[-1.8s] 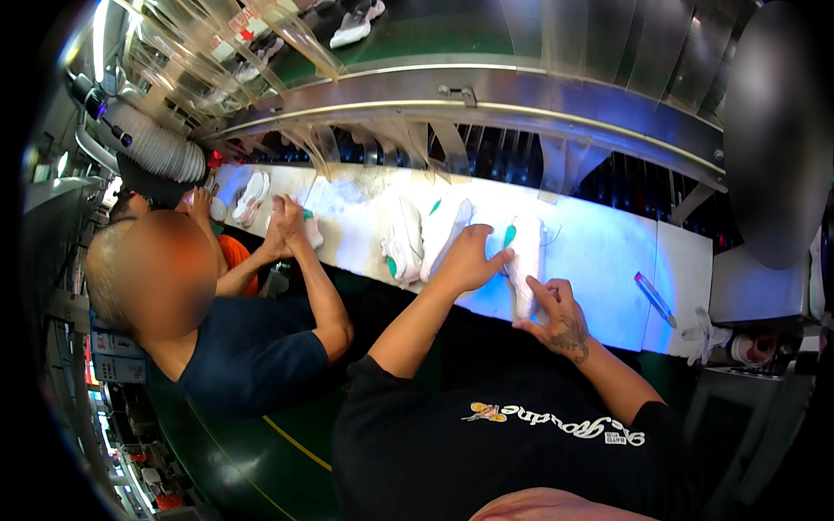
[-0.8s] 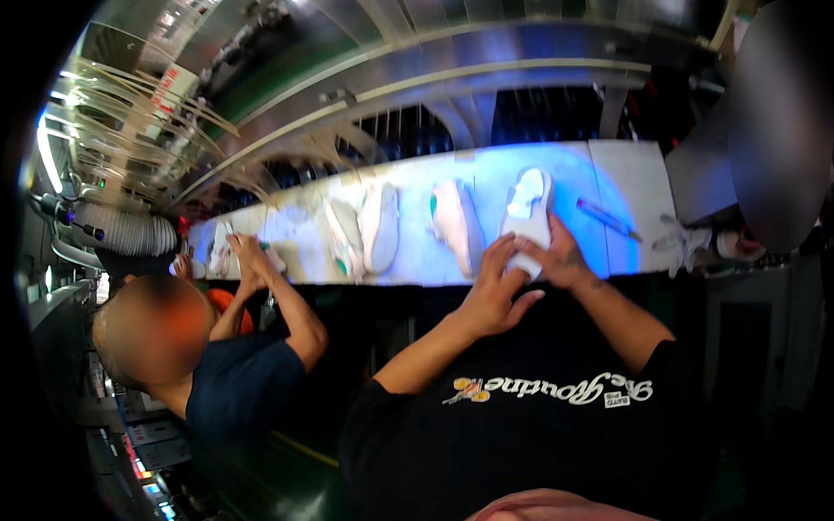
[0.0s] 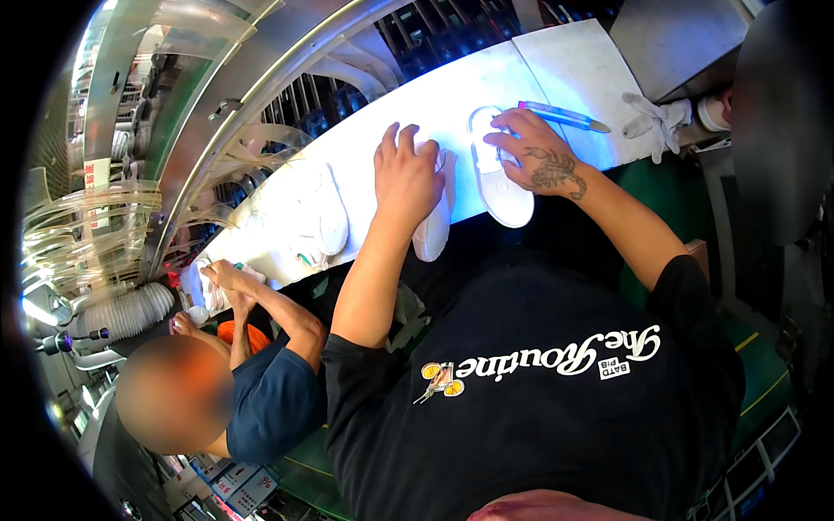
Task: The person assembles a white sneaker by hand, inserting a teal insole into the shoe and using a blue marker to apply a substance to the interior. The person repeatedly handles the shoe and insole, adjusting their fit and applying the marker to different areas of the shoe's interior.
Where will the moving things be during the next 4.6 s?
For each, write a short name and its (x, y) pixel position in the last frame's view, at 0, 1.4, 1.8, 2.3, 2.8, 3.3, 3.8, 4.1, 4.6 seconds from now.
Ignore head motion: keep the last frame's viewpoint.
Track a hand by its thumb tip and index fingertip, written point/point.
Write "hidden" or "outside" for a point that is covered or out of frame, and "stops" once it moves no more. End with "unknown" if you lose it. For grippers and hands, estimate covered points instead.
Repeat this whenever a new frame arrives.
white shoe sole: (500, 169) (470, 187) stops
left hand: (436, 174)/(428, 148) (447, 176)/(448, 166) (445, 176)/(448, 167) (448, 176)/(451, 167) (449, 175)/(449, 167) (448, 177)/(450, 168) (451, 175)/(451, 167) stops
right hand: (509, 161)/(492, 139) (468, 168)/(466, 161) (465, 171)/(464, 164) (467, 173)/(466, 165) (468, 173)/(469, 166) (464, 172)/(464, 165) (465, 171)/(466, 165) (472, 178)/(466, 164) (478, 176)/(475, 164)

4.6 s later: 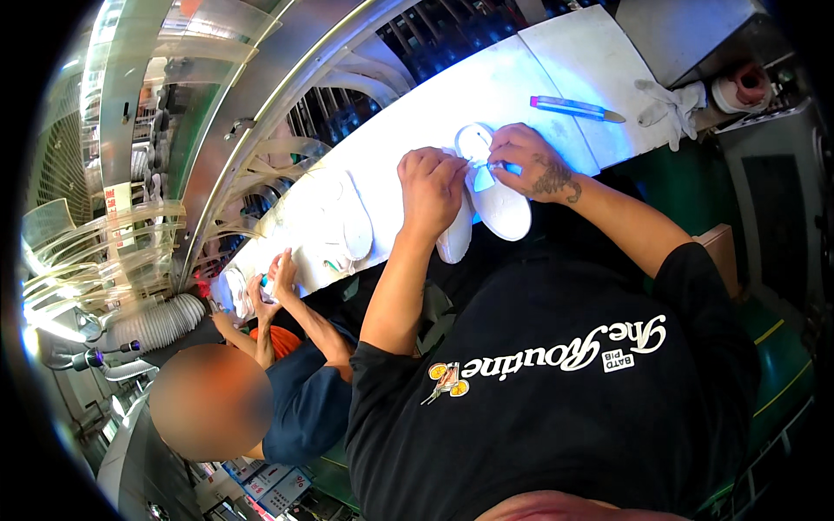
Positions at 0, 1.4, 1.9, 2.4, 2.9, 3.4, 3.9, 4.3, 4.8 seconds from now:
white sneaker upper on teal last: (455, 221) (452, 222) (452, 222) (444, 198) (491, 211) (520, 225) (516, 221) (517, 214) (515, 198)
white shoe sole: (493, 184) (493, 185) (493, 184) (484, 181) (511, 266) (542, 272) (539, 269) (517, 258) (532, 235)
left hand: (465, 171)/(463, 163) (469, 171)/(471, 164) (469, 169)/(470, 165) (463, 244)/(437, 239) (493, 250)/(489, 218) (532, 272)/(513, 271) (529, 269)/(505, 269) (528, 262)/(501, 240) (530, 247)/(500, 231)
right hand: (497, 174)/(493, 162) (489, 166)/(485, 160) (485, 167)/(485, 160) (516, 235)/(510, 218) (527, 254)/(523, 243) (550, 265)/(553, 256) (538, 272)/(548, 255) (535, 250)/(527, 207) (534, 250)/(527, 208)

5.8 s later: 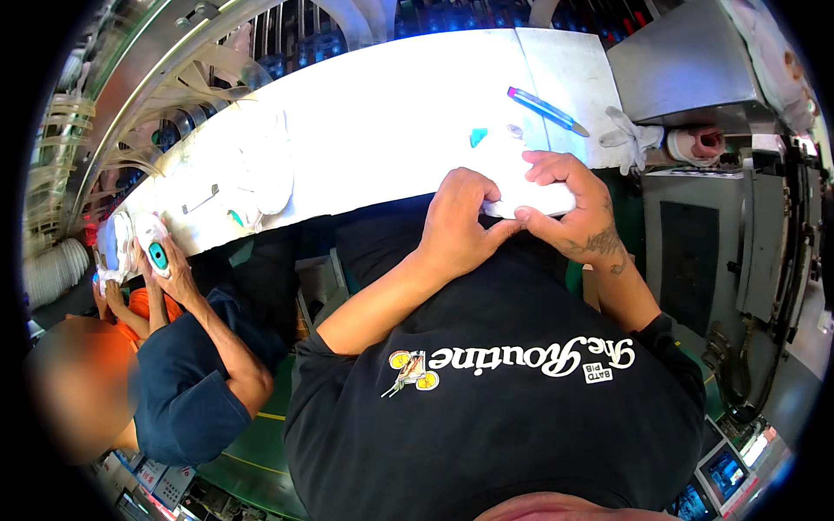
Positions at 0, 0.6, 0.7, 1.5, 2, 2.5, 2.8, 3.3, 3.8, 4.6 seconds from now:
white sneaker upper on teal last: (508, 169) (515, 169) (523, 172) (471, 188) (477, 181) (454, 172) (446, 169) (427, 168) (413, 157) (442, 168)
white shoe sole: (532, 203) (541, 202) (543, 202) (486, 215) (468, 232) (442, 213) (439, 210) (439, 193) (411, 185) (458, 195)
left hand: (514, 220)/(491, 199) (510, 212)/(508, 155) (517, 215)/(525, 145) (488, 225)/(481, 171) (485, 252)/(474, 203) (463, 232)/(430, 172) (447, 244)/(421, 168) (434, 204)/(401, 165) (417, 191)/(377, 145) (435, 165)/(417, 120)
right hand: (526, 212)/(534, 178) (535, 215)/(534, 182) (535, 218)/(543, 173) (481, 230)/(498, 192) (478, 246)/(497, 220) (447, 231)/(466, 200) (441, 222)/(462, 198) (434, 205)/(452, 172) (420, 190)/(436, 166) (455, 136)/(450, 125)

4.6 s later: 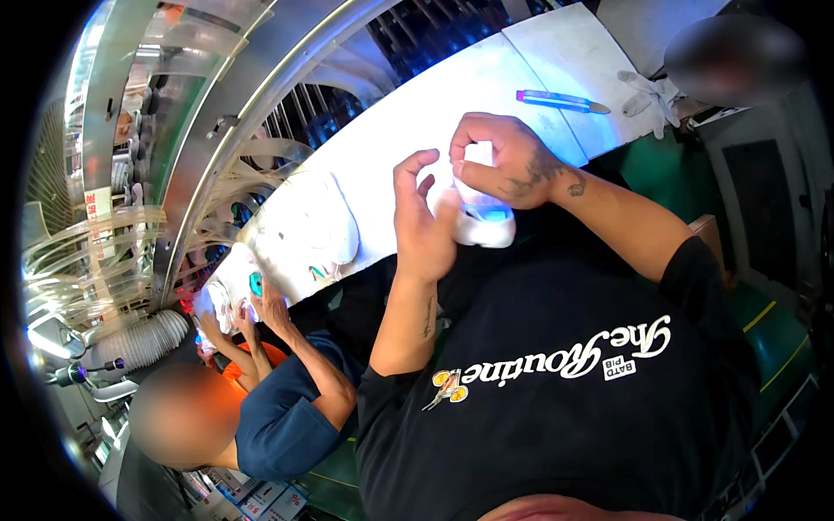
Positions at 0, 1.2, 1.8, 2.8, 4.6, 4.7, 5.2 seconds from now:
white sneaker upper on teal last: (467, 195) (451, 206) (445, 184) (497, 228) (482, 221) (485, 222) (467, 219)
white shoe sole: (487, 215) (482, 220) (463, 213) (513, 262) (499, 252) (498, 255) (483, 249)
left hand: (461, 194)/(435, 157) (464, 251)/(462, 208) (476, 236)/(443, 202) (508, 251)/(483, 221) (506, 249)/(473, 193) (509, 246)/(473, 191) (491, 249)/(444, 185)
right hand: (464, 165)/(460, 155) (418, 161)/(423, 152) (415, 155)/(419, 124) (510, 250)/(506, 210) (504, 241)/(451, 161) (502, 251)/(452, 160) (491, 240)/(458, 162)

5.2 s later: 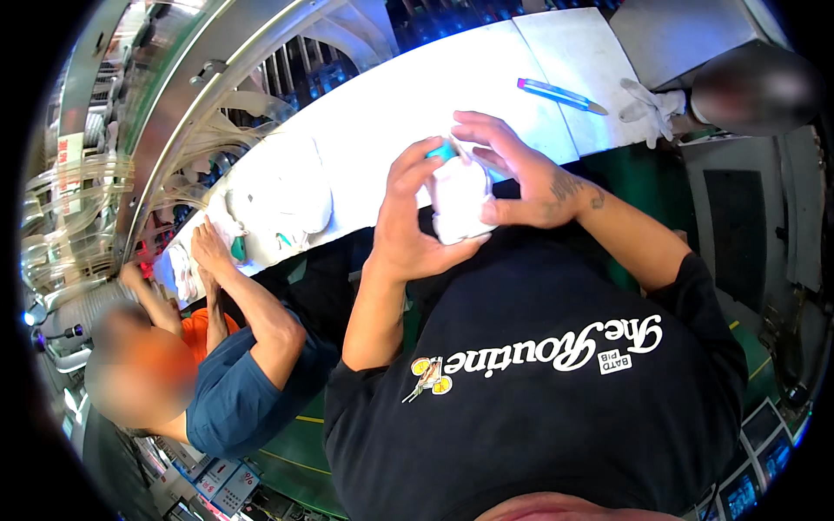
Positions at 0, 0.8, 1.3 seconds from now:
white sneaker upper on teal last: (459, 195) (415, 210) (396, 207)
white shoe sole: (472, 229) (437, 238) (415, 232)
left hand: (477, 230)/(443, 157) (445, 248)/(421, 194) (420, 240)/(384, 192)
right hand: (480, 221)/(457, 136) (447, 242)/(453, 211) (434, 212)/(427, 187)

